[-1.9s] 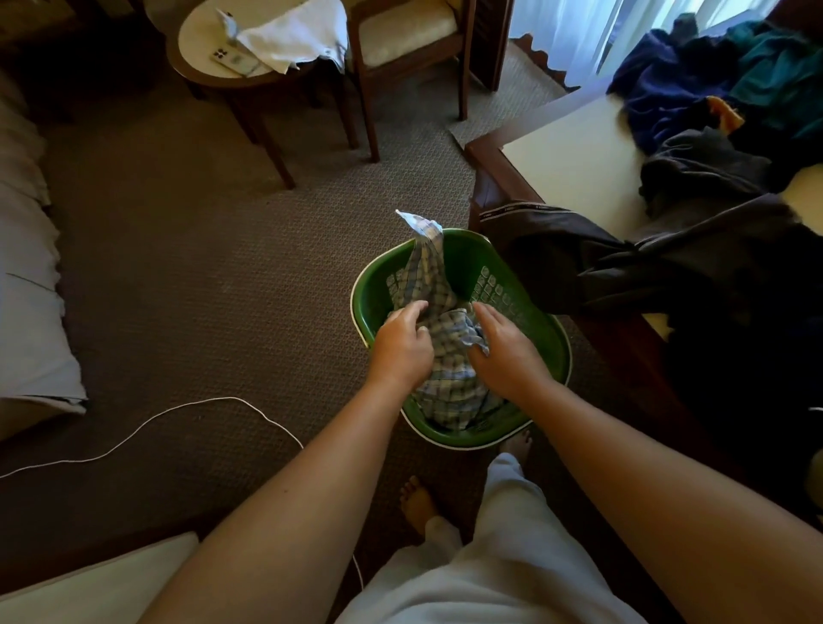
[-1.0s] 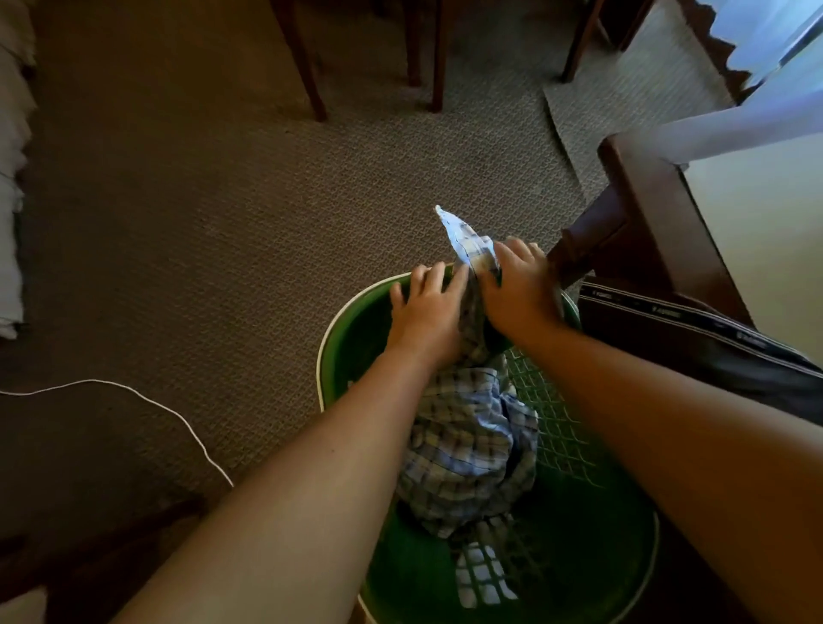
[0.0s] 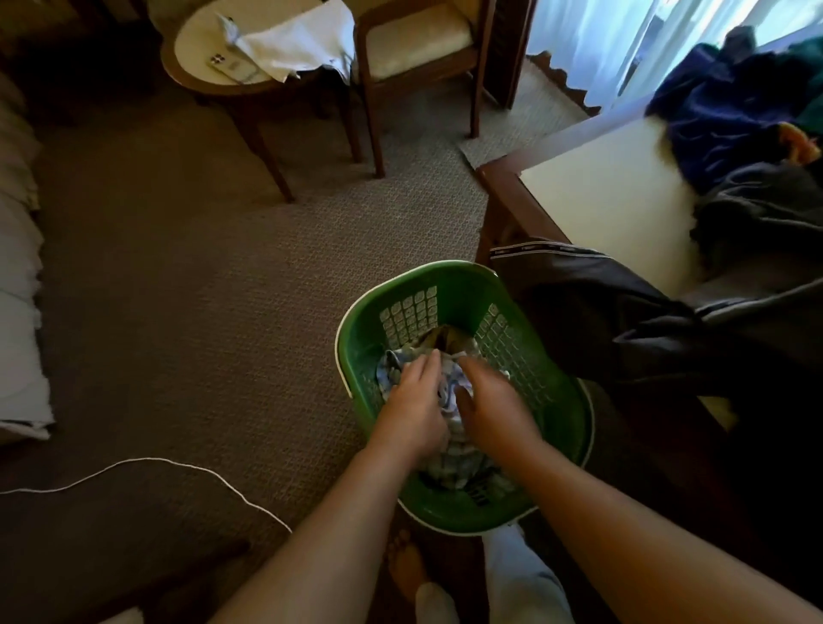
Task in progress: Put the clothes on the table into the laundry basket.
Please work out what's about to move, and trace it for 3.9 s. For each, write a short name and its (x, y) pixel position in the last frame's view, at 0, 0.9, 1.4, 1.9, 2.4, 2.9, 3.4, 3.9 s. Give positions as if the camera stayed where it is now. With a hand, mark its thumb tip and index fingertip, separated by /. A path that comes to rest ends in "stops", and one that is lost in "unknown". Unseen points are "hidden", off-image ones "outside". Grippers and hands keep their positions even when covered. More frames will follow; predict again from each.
plaid checked garment: (447, 399) (442, 449) stops
dark grey-brown garment: (682, 309) (682, 309) (682, 309) (690, 271) (618, 231) (555, 231) (548, 256) (523, 272)
blue garment with orange patch: (727, 116) (727, 116) (727, 116) (727, 116) (727, 116) (727, 116) (677, 156) (643, 193)
left hand: (432, 403)/(433, 342) (785, 345)/(764, 247) outside (804, 313)/outside (722, 172)/(717, 124) (648, 182)/(650, 113) (707, 194)/(652, 142) (596, 212)/(584, 203)
right hand: (459, 386)/(461, 353) outside outside outside (802, 177)/(801, 105) (701, 122)/(725, 66) (669, 181)/(677, 120) (732, 169)/(733, 143)

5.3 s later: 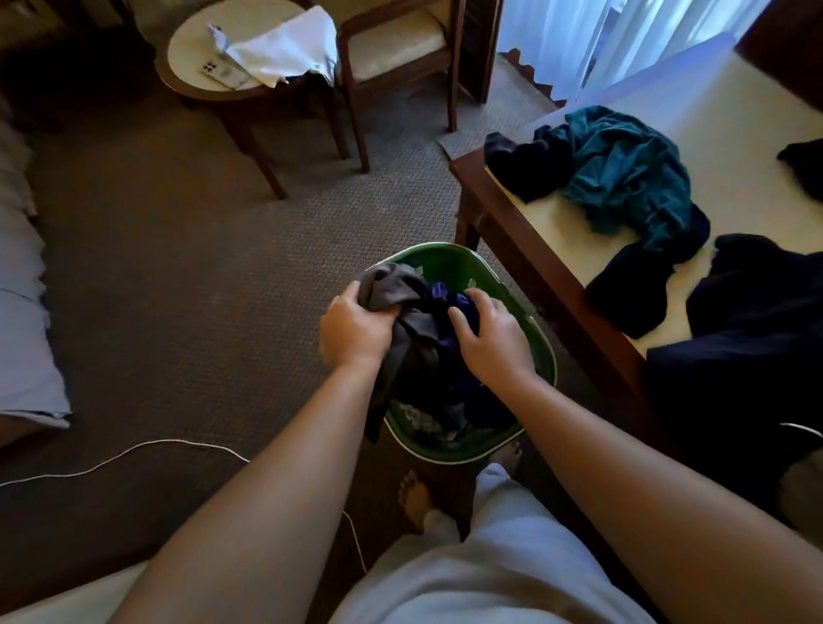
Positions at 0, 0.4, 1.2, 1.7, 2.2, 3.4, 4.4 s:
dark grey-brown garment: (399, 322) (428, 309) (433, 395) (433, 395) (433, 395) hidden hidden
blue garment with orange patch: (450, 328) (469, 400) (469, 400) (469, 400) (469, 400) hidden hidden
teal garment bunched with dark pieces: (626, 176) (626, 176) (626, 176) (626, 176) (566, 204) (436, 255) (435, 356)
left hand: (397, 296)/(375, 295) (446, 306)/(423, 290) (459, 304)/(459, 272) (580, 200)/(575, 168) (611, 158)/(598, 133) (452, 284)/(445, 243) (416, 349)/(411, 319)
right hand: (452, 307)/(466, 288) (455, 319)/(458, 292) (486, 318)/(489, 281) (600, 205)/(614, 174) (590, 179)/(624, 132) (478, 270)/(494, 235) (452, 340)/(448, 315)

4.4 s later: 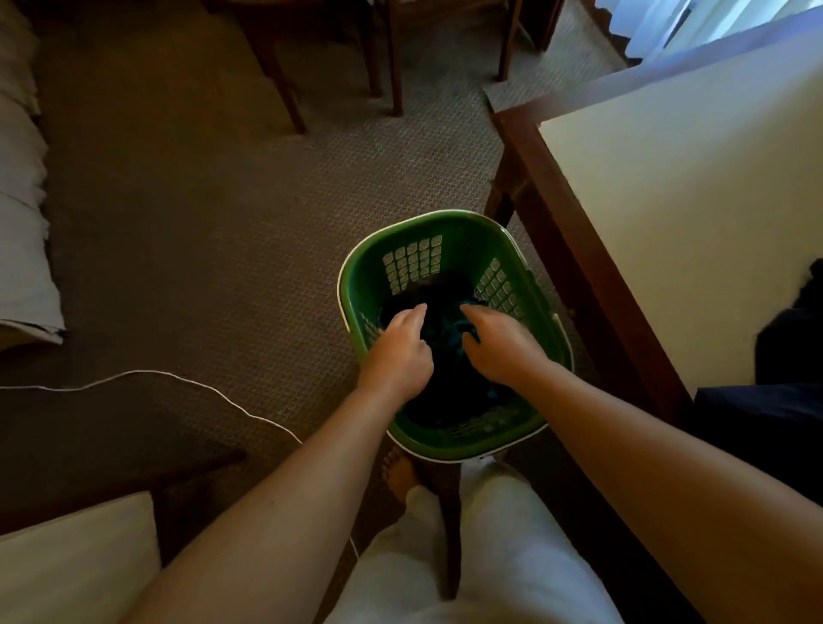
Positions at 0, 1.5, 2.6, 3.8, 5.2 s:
left hand: (419, 338)/(420, 300) (430, 356)/(421, 330) (440, 362)/(425, 337) outside outside
right hand: (463, 332)/(463, 300) (447, 357)/(445, 334) (449, 359)/(454, 326) outside outside

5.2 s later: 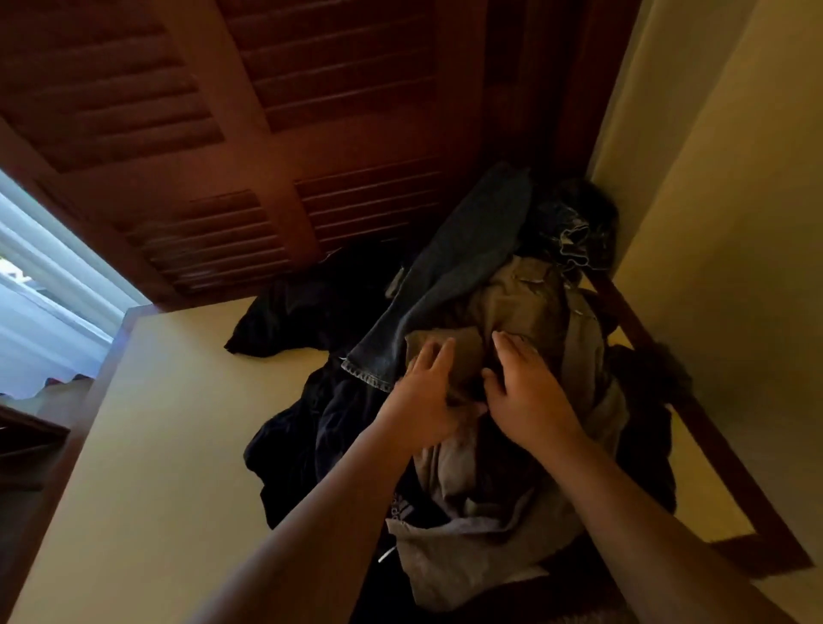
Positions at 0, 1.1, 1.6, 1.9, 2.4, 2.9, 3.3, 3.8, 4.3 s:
khaki trousers: (502, 412) (516, 399) (512, 403) (498, 390) (467, 406) (488, 430) (486, 450) (444, 501) (257, 556)
left hand: (485, 404)/(448, 335) (553, 277)/(518, 251) (520, 339)/(527, 290) (484, 319)/(509, 282) (449, 333)/(494, 288) (507, 394)/(482, 309) (482, 469)/(487, 359) (421, 527)/(412, 444) outside/(128, 540)
right hand: (486, 368)/(499, 329) (537, 364)/(531, 320) (568, 345)/(575, 308) (547, 338)/(561, 301) (494, 348)/(505, 306) (487, 393)/(520, 326) (503, 418)/(540, 339) (438, 503)/(461, 423) (301, 605)/(347, 489)

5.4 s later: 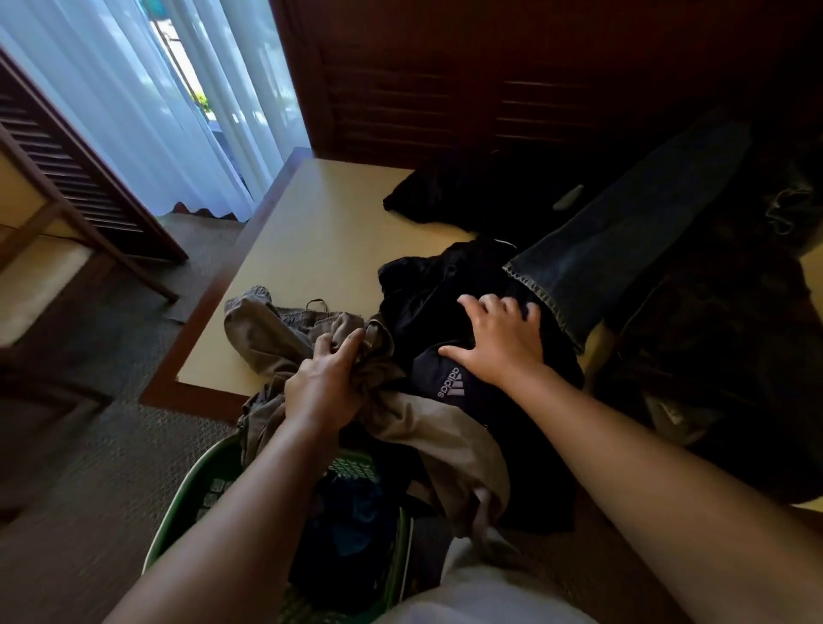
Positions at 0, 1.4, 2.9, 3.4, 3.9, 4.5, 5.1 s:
khaki trousers: (360, 380) (344, 426) (213, 529) (289, 536) stops
navy Adidas track pants: (482, 380) (484, 391) (320, 454) (362, 470) (419, 417) (462, 375) (393, 382)
left hand: (356, 392)/(359, 328) (399, 447)/(386, 411) (165, 564)/(127, 544) (207, 577)/(196, 534) (345, 454)/(338, 416) (461, 393)/(440, 365) (358, 400)/(353, 392)
right hand: (439, 347)/(466, 300) (449, 459)/(448, 403) (245, 526)/(248, 492) (265, 532)/(268, 490) (380, 451)/(374, 416) (506, 361)/(480, 326) (438, 377)/(424, 363)

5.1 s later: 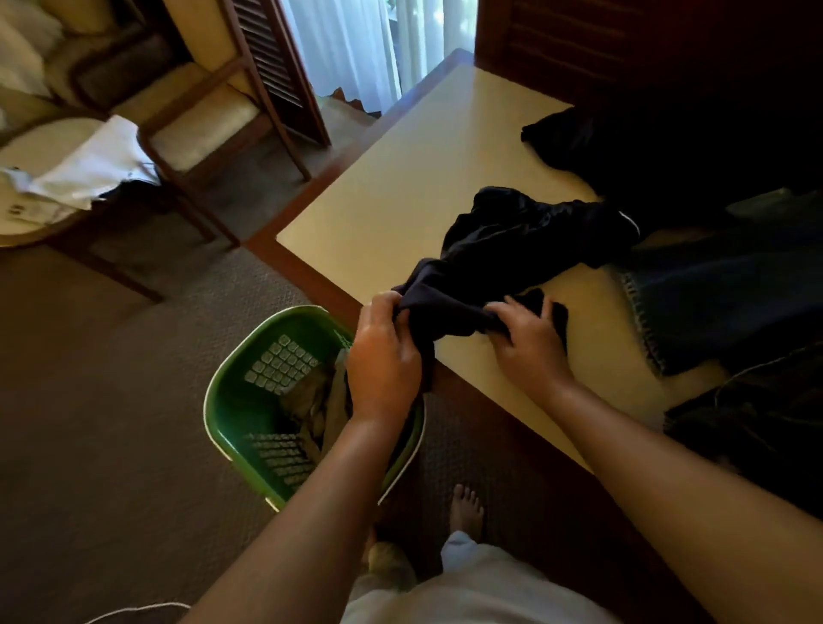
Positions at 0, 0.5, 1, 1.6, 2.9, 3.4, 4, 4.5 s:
navy Adidas track pants: (444, 313) (264, 368) (276, 428) (276, 428) hidden hidden hidden hidden
black shorts with white piping: (534, 234) (534, 234) (534, 234) (534, 234) (540, 230) (586, 249) (559, 299) (569, 295)
long black garment: (617, 152) (617, 152) (617, 152) (617, 152) (617, 152) (580, 183) (565, 188) (583, 198)
left hand: (403, 311)/(402, 303) (206, 369)/(205, 337) (233, 396)/(235, 371) (288, 356)/(294, 317) (520, 233)/(533, 221) (598, 155)/(607, 135) (582, 254)/(610, 175) (578, 224)/(590, 208)
right hand: (493, 329)/(485, 311) (300, 360)/(288, 350) (279, 387)/(289, 367) (291, 366)/(308, 328) (626, 166)/(682, 129) (626, 236)/(610, 235) (636, 198)/(647, 177) (658, 223)/(688, 198)

